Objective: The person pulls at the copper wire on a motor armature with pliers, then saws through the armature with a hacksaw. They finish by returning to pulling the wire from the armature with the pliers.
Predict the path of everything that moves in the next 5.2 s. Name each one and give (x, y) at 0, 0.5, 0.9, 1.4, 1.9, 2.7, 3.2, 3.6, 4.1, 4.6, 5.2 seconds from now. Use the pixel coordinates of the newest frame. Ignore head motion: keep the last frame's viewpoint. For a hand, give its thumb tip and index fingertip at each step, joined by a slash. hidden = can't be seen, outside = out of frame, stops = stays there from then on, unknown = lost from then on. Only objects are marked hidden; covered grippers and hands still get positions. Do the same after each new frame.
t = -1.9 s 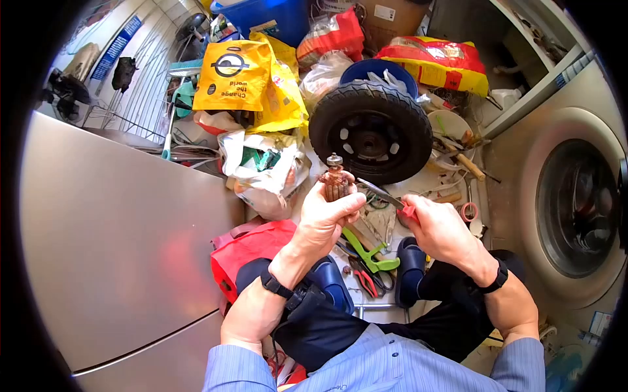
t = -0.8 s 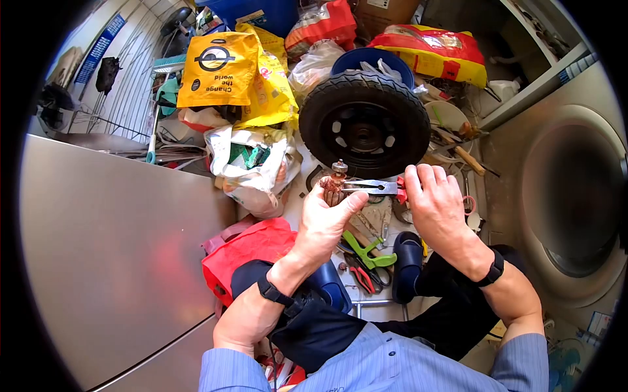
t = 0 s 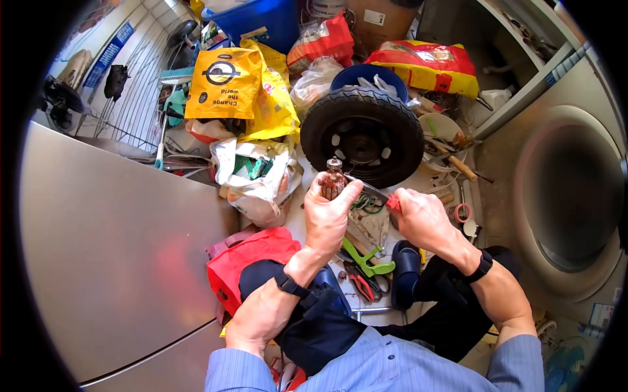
copper-wound motor armature: (333, 183) (329, 183) (336, 184) (339, 184) (332, 183) (328, 180) (347, 175) (347, 177) (342, 178) (334, 181) (337, 182)
red-handled long-nose pliers: (389, 200) (393, 191) (394, 186) (393, 185) (388, 192) (394, 190) (397, 188) (398, 187) (395, 194) (388, 195) (390, 191)
left hand: (357, 182)/(348, 183) (354, 185)/(344, 184) (365, 189)/(355, 179) (369, 186)/(359, 182) (360, 186)/(352, 182) (338, 183)/(340, 176) (359, 188)/(361, 166) (364, 186)/(363, 170) (358, 185)/(356, 174) (355, 197)/(351, 192) (360, 200)/(356, 183)
right hand: (396, 206)/(402, 202) (407, 197)/(407, 189) (413, 189)/(412, 173) (410, 182)/(411, 166) (404, 192)/(405, 187) (399, 202)/(400, 197) (416, 193)/(413, 176) (414, 191)/(415, 176) (408, 197)/(411, 194) (403, 195)/(406, 194) (407, 195)/(403, 176)

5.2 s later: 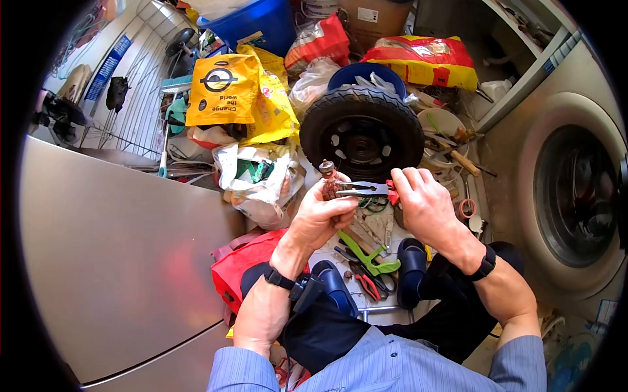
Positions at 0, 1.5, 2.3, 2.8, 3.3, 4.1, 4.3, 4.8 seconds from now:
copper-wound motor armature: (330, 183) (331, 187) (347, 184) (341, 182) (337, 184) (334, 175) stops
red-handled long-nose pliers: (385, 190) (390, 198) (397, 194) (389, 192) (391, 192) (396, 190) (394, 191) (389, 193)
left hand: (353, 201)/(349, 183) (350, 204)/(349, 182) (360, 190)/(352, 177) (353, 188)/(343, 181) (346, 189)/(338, 172) (354, 188)/(349, 168) (360, 189)/(354, 166) (360, 187)/(357, 168)
right hand: (403, 193)/(397, 174) (405, 207)/(401, 191) (418, 201)/(410, 179) (407, 197)/(406, 189) (408, 197)/(400, 182) (417, 201)/(409, 179) (416, 201)/(411, 181) (407, 204)/(407, 189)

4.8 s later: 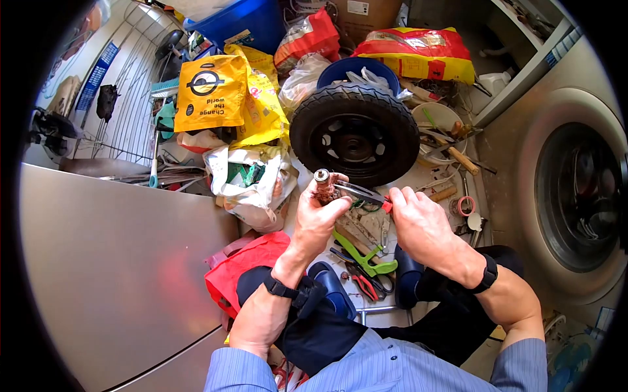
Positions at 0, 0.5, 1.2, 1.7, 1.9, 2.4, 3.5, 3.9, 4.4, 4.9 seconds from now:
copper-wound motor armature: (325, 187) (328, 188) (337, 183) (331, 192) (333, 195) (321, 199) (321, 189) (332, 192) (324, 187) (331, 189)
red-handled long-nose pliers: (380, 201) (380, 201) (377, 196) (378, 204) (373, 209) (370, 222) (384, 202) (381, 203) (388, 207) (386, 200)
left hand: (348, 196)/(344, 176) (351, 198)/(349, 177) (360, 195)/(358, 171) (356, 207)/(355, 179) (356, 208)/(355, 187) (352, 203)/(346, 194) (351, 193)/(344, 166) (366, 200)/(358, 181) (348, 193)/(344, 171) (361, 197)/(349, 178)
right hand: (399, 212)/(399, 196) (399, 214)/(397, 201) (380, 212)/(386, 205) (380, 221)/(382, 215) (375, 225)/(377, 219) (365, 237)/(375, 247) (399, 211)/(396, 201) (394, 215)/(396, 204) (405, 214)/(406, 208) (407, 205)/(403, 188)

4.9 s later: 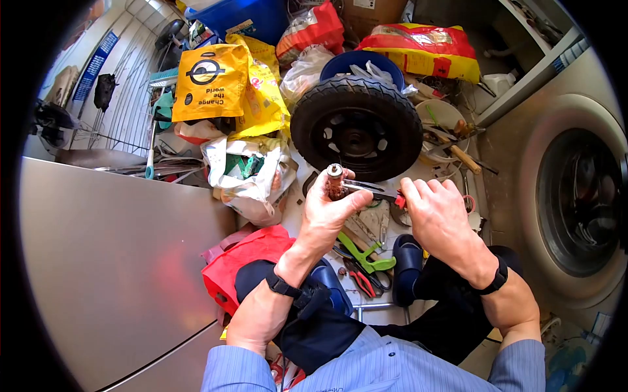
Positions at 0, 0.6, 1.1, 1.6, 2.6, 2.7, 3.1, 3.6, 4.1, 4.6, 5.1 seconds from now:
copper-wound motor armature: (336, 183) (335, 188) (316, 187) (300, 190) (319, 199) (319, 196) (316, 187) (328, 188) (326, 189) (325, 187) (329, 192)
red-handled long-nose pliers: (391, 197) (387, 200) (377, 210) (358, 213) (376, 232) (376, 231) (381, 215) (385, 221) (383, 215) (379, 209) (382, 207)
left hand: (367, 193)/(354, 173) (365, 193)/(348, 181) (344, 194)/(337, 170) (331, 198)/(322, 186) (351, 202)/(338, 191) (352, 201)/(340, 193) (343, 196)/(331, 182) (358, 198)/(339, 183) (362, 199)/(330, 177) (358, 195)/(325, 175) (344, 207)/(339, 180)
right hand: (413, 202)/(409, 185) (403, 202)/(405, 193) (380, 215)/(384, 206) (357, 231)/(359, 228) (376, 249)/(379, 256) (374, 248)/(379, 255) (385, 231)/(389, 226) (393, 233)/(395, 225) (388, 229)/(391, 218) (385, 217)/(393, 212) (391, 217)/(395, 208)

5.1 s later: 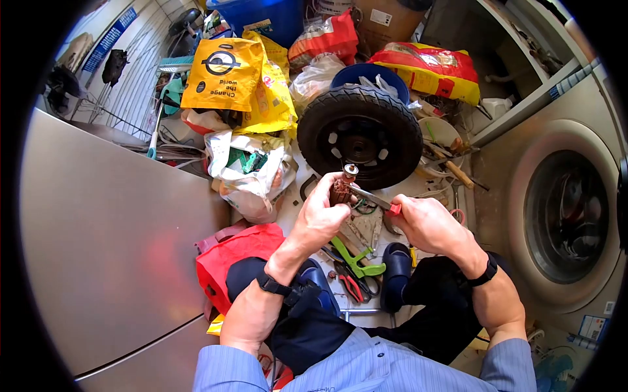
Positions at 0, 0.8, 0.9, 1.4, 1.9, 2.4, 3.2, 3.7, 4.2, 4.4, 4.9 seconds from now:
copper-wound motor armature: (341, 187) (325, 178) (329, 180) (331, 182) (338, 185) (334, 184) (328, 183) (331, 183) (336, 182) (335, 174) (320, 165)
red-handled long-nose pliers: (389, 206) (385, 200) (385, 199) (384, 197) (384, 196) (380, 200) (376, 210) (378, 204) (380, 204) (380, 206) (395, 234)
left hand: (355, 202)/(351, 177) (346, 191)/(334, 171) (345, 188)/(334, 169) (345, 188)/(330, 172) (355, 192)/(337, 174) (353, 190)/(338, 174) (356, 186)/(341, 175) (355, 184)/(341, 170) (350, 194)/(336, 169) (342, 184)/(331, 164) (321, 166)/(317, 154)
right hand: (396, 215)/(400, 208) (396, 206)/(394, 194) (396, 204)/(393, 191) (404, 207)/(400, 193) (399, 205)/(399, 192) (395, 206)/(396, 198) (376, 223)/(382, 214) (383, 215)/(388, 207) (391, 213)/(392, 204) (392, 213)/(395, 206) (400, 241)/(402, 240)

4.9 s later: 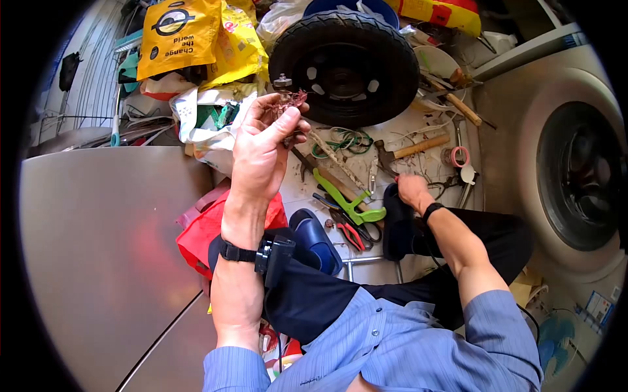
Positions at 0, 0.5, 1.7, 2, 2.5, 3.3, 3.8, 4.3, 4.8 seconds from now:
copper-wound motor armature: (289, 106) (297, 100) (304, 25) (333, 8) (343, 6) (338, 10) (342, 7) (347, 7) (354, 5)
red-handled long-nose pliers: (394, 175) (416, 177) stops
green hacksaw: (334, 191) (330, 177) hidden hidden hidden hidden hidden outside hidden
left hand: (289, 106)/(284, 92) (307, 109)/(301, 92) (296, 25)/(303, 24) (332, 0)/(326, 3) (343, 4)/(338, 0) outside/(326, 2) outside/(331, 2) outside/(332, 3) outside/(340, 4)
right hand: (400, 182)/(402, 181) (360, 217)/(350, 203) (545, 175)/(550, 124) (474, 118)/(468, 90) (444, 102)/(439, 82) (434, 99)/(424, 89) (440, 112)/(430, 104) (437, 82)/(429, 69) (436, 90)/(428, 75)

